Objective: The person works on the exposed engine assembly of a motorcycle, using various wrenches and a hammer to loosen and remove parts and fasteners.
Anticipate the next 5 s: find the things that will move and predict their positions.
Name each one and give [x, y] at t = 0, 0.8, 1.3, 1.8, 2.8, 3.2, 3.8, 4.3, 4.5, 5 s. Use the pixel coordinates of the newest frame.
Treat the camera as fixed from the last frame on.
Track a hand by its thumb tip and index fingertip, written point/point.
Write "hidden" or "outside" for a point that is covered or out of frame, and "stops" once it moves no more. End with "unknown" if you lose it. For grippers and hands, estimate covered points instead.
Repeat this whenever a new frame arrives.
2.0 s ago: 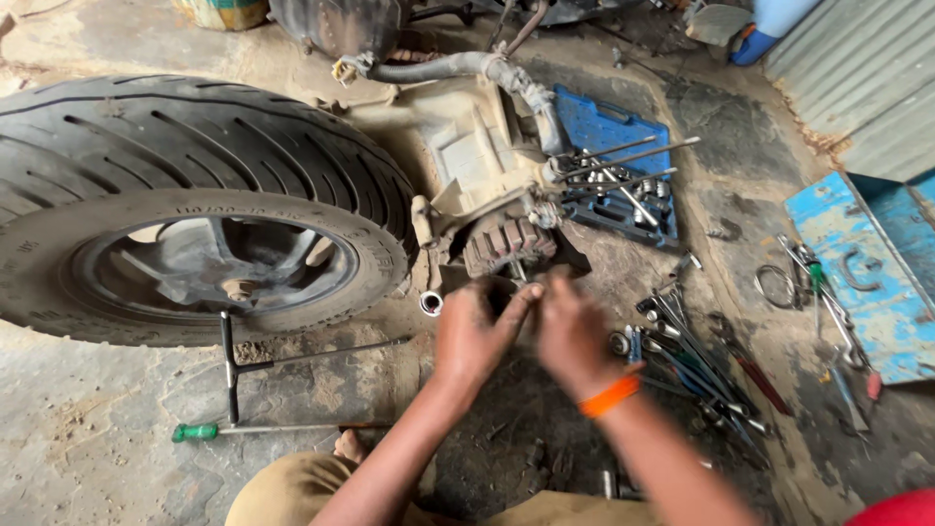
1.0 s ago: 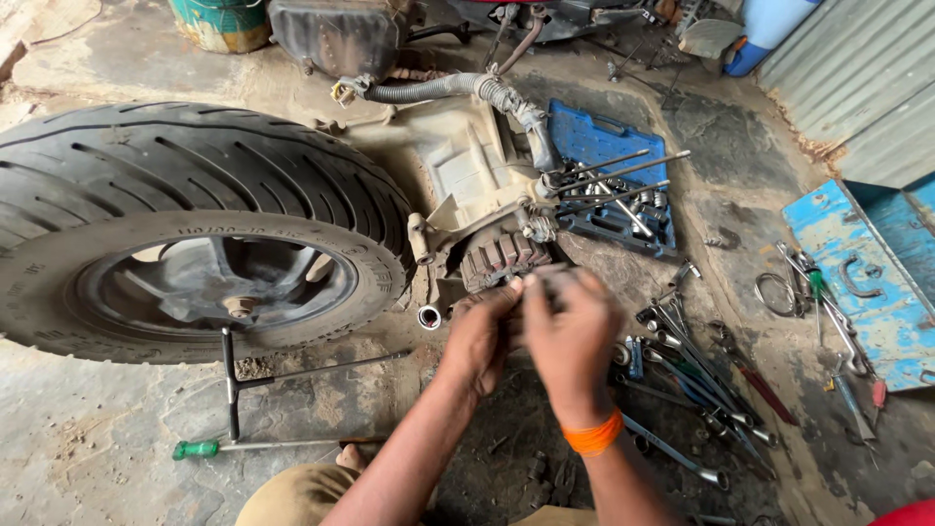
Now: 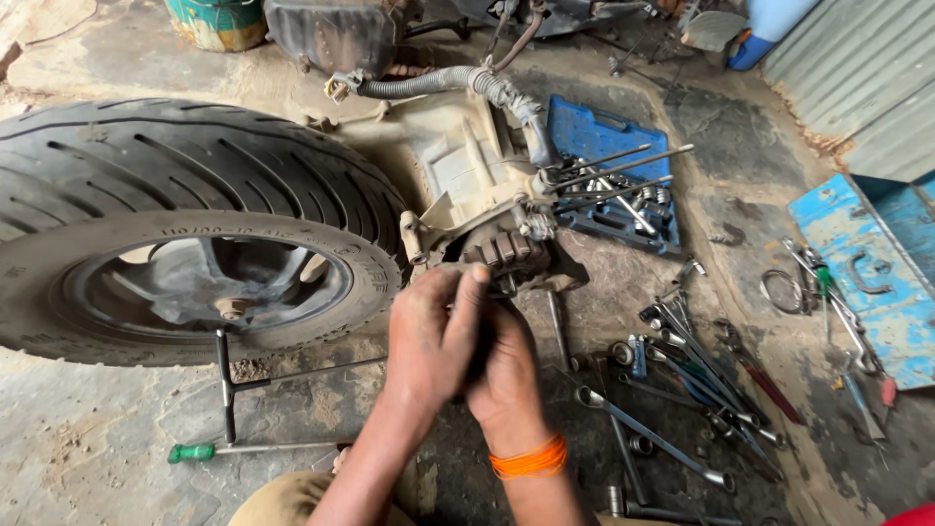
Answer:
L-shaped steel Allen key: [497, 295] [536, 287] [559, 282] [496, 291] [563, 280] [567, 277] [505, 281] [536, 280] [534, 283] [531, 289]
left hand: [481, 268]/[475, 275] [528, 293]/[512, 308] [500, 275]/[492, 278] [480, 262]/[451, 305] [538, 286]/[531, 295] [527, 273]/[545, 287] [457, 236]/[456, 253] [511, 292]/[469, 326] [492, 282]/[446, 319] [542, 301]/[529, 308]
right hand: [489, 291]/[463, 283] [535, 315]/[514, 311] [575, 268]/[575, 269] [462, 328]/[465, 317] [600, 280]/[592, 267] [586, 275]/[586, 261] [478, 305]/[476, 295] [500, 331]/[488, 319] [493, 302]/[474, 296] [564, 307]/[552, 293]

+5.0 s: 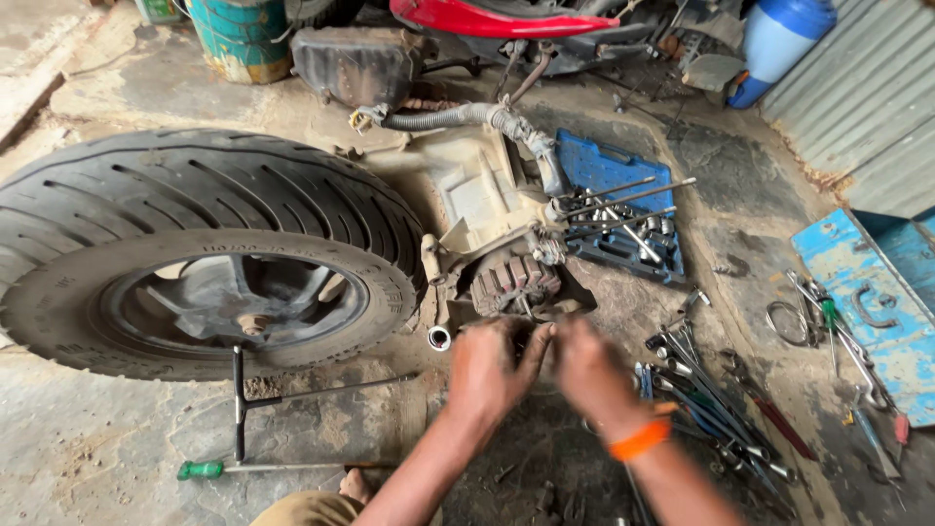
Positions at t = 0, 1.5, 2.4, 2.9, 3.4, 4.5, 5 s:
L-shaped steel Allen key: [538, 317] [555, 312] [520, 337] [566, 312] [549, 320] [594, 394] [569, 413]
small steel bolt: hidden [533, 299] [531, 306] [534, 303] [536, 302] [553, 338] [530, 309]
left hand: [549, 329]/[536, 336] [534, 311]/[530, 323] [512, 303]/[514, 315] [521, 297]/[526, 314] [498, 285]/[513, 298] [557, 351]/[563, 354] [542, 329]/[548, 335]
right hand: [569, 335]/[557, 322] [575, 324]/[580, 307] [524, 351]/[511, 340] [555, 318]/[565, 304] [531, 359]/[537, 334] [574, 393]/[561, 382] [591, 400]/[577, 409]

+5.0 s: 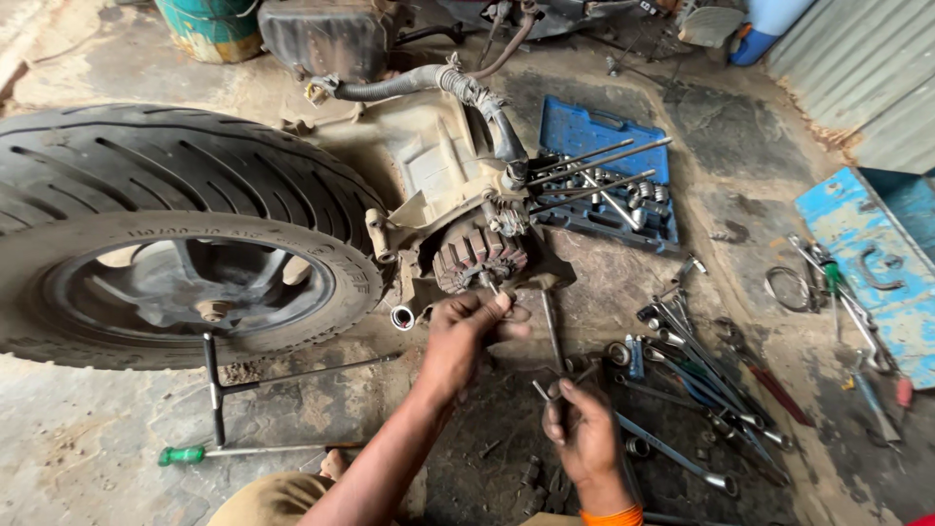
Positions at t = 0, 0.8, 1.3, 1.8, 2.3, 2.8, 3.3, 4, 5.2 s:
L-shaped steel Allen key: [546, 394] [536, 380] [525, 377] [495, 281] [503, 289] [509, 314] [514, 338] [499, 294] [504, 291]
left hand: [508, 310]/[516, 315] [510, 413]/[507, 407] [513, 396]/[522, 388] [484, 361]/[466, 353] [452, 353]/[445, 347] [441, 340]/[431, 332] [470, 346]/[452, 344] [479, 286]/[475, 295] [490, 297]/[481, 283]
right hand: [569, 380]/[555, 391] [530, 391]/[528, 370] [536, 362]/[524, 335] [504, 293]/[510, 287] [493, 277]/[499, 267] [496, 269]/[500, 262] [538, 319]/[529, 313] [507, 311]/[519, 291] [478, 353]/[487, 329]

